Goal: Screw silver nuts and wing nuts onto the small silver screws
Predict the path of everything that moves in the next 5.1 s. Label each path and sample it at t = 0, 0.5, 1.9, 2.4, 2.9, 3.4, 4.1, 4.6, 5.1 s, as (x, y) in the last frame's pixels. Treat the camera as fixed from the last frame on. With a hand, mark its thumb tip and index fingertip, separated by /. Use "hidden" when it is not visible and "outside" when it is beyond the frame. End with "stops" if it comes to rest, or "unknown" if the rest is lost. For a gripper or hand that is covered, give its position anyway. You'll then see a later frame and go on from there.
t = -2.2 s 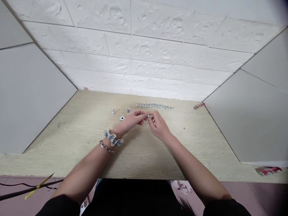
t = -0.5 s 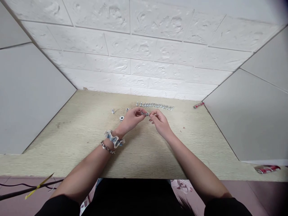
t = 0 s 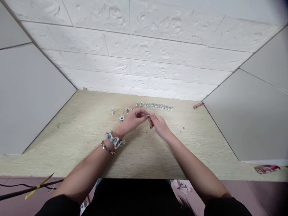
right hand: (150, 112)/(150, 122) (148, 120)/(147, 117) (151, 114)/(150, 119) (149, 113)/(149, 119) (153, 119)/(149, 116) (150, 113)/(149, 121) (150, 118)/(146, 115) (153, 119)/(149, 118) (149, 114)/(151, 125)

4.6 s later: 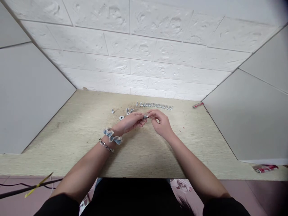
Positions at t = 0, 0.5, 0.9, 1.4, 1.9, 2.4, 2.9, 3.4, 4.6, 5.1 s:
small silver screw: (147, 117) (148, 118) (148, 118) (154, 113) (152, 120) stops
flat silver washer: (146, 117) (147, 118) (146, 120) (148, 127) (147, 137) (145, 136) (146, 117) (148, 115) (143, 118) (121, 118)
left hand: (147, 115)/(147, 119) (148, 118)/(149, 116) (148, 115)/(148, 118) (150, 128)/(152, 127) (149, 137)/(151, 139) (147, 136)/(147, 138) (149, 115)/(144, 121) (148, 114)/(149, 117) (137, 105)/(133, 114) (107, 89)/(114, 94)
right hand: (152, 119)/(148, 117) (148, 113)/(150, 124) (148, 116)/(150, 120) (151, 113)/(155, 113) (150, 122)/(148, 121) (151, 121)/(149, 118) (146, 120)/(146, 116) (150, 116)/(149, 118) (143, 121)/(143, 117) (123, 120)/(122, 118)

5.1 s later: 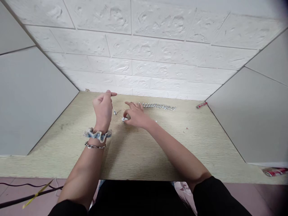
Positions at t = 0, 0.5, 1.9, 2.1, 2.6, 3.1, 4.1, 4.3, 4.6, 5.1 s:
small silver screw: (156, 122) (156, 122) (156, 122) (156, 122) (156, 122) (156, 122) (156, 122) (156, 122) (159, 121) (179, 109)
silver nut: hidden hidden (127, 104) (129, 104) (130, 112) stops
left hand: (109, 91)/(117, 96) (113, 92)/(120, 97) (121, 95)/(132, 96) (117, 92)/(126, 93) (109, 90)/(120, 94) (113, 91)/(123, 95) (165, 136)/(157, 144) (181, 163)/(166, 165) (185, 174)/(170, 168) (183, 166)/(174, 165)
right hand: (126, 122)/(125, 119) (125, 122)/(124, 120) (128, 105)/(127, 106) (129, 105)/(128, 105) (131, 116)/(130, 115) (131, 117)/(130, 115) (164, 108)/(161, 111) (154, 119)/(156, 117) (158, 123)/(157, 124) (180, 112)/(178, 110)

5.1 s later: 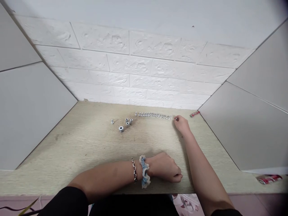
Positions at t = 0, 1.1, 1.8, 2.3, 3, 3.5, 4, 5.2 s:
small silver screw: (112, 122) (112, 122) (114, 119) (150, 123) (147, 124) stops
left hand: (181, 177)/(172, 176) (154, 130)/(147, 137) (117, 117)/(115, 120) (150, 123)/(151, 124) (124, 132)/(125, 129) (123, 129)/(124, 131) (123, 129)/(122, 132) (123, 123)/(123, 125)
right hand: (175, 121)/(173, 119) (143, 132)/(146, 139) (143, 133)/(143, 135) (149, 125)/(148, 121) (147, 126)/(144, 125) stops

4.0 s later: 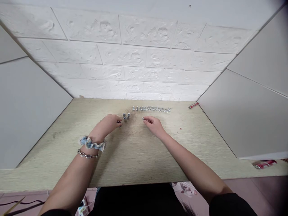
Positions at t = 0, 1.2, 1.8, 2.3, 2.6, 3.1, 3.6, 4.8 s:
flat silver washer: (120, 121) (119, 118) (138, 121) (140, 122) (141, 121) (141, 121) (143, 122) (147, 131)
small silver screw: (144, 119) (144, 118) (139, 121) (141, 122) (141, 121) (141, 121) (143, 121) (147, 130)
left hand: (121, 124)/(120, 128) (119, 118)/(120, 120) (140, 124)/(143, 120) (142, 125)/(145, 120) (142, 124)/(144, 120) (143, 122)/(144, 122) (145, 123)/(146, 125) (149, 133)/(150, 134)
right hand: (144, 121)/(142, 120) (145, 121)/(143, 119) (139, 124)/(137, 121) (140, 123)/(142, 121) (140, 124)/(143, 120) (141, 124)/(143, 117) (153, 113)/(154, 111) unknown

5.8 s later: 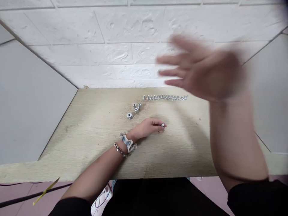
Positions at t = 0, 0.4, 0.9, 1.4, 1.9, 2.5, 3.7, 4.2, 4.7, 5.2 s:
flat silver washer: (162, 125) (160, 120) (158, 115) (156, 110) (155, 109) (158, 110) (155, 110) stops
small silver screw: (163, 125) (161, 120) (158, 115) (156, 110) (155, 109) (158, 110) (155, 110) stops
silver nut: (140, 105) (140, 104) (139, 103) (157, 106) (156, 108) (158, 109) (156, 110) stops
left hand: (165, 128)/(167, 128) (164, 126)/(162, 129) (162, 121)/(161, 123) (158, 113)/(160, 115) (156, 112)/(160, 111) (157, 114)/(161, 114) (159, 113)/(159, 116) (159, 114)/(159, 116) (159, 113)/(159, 114) (157, 113)/(159, 111)
right hand: (172, 61)/(170, 57) (135, 111)/(136, 109) (140, 104)/(138, 104) (158, 109)/(155, 104) (156, 110)/(152, 106) (152, 109)/(155, 104) unknown

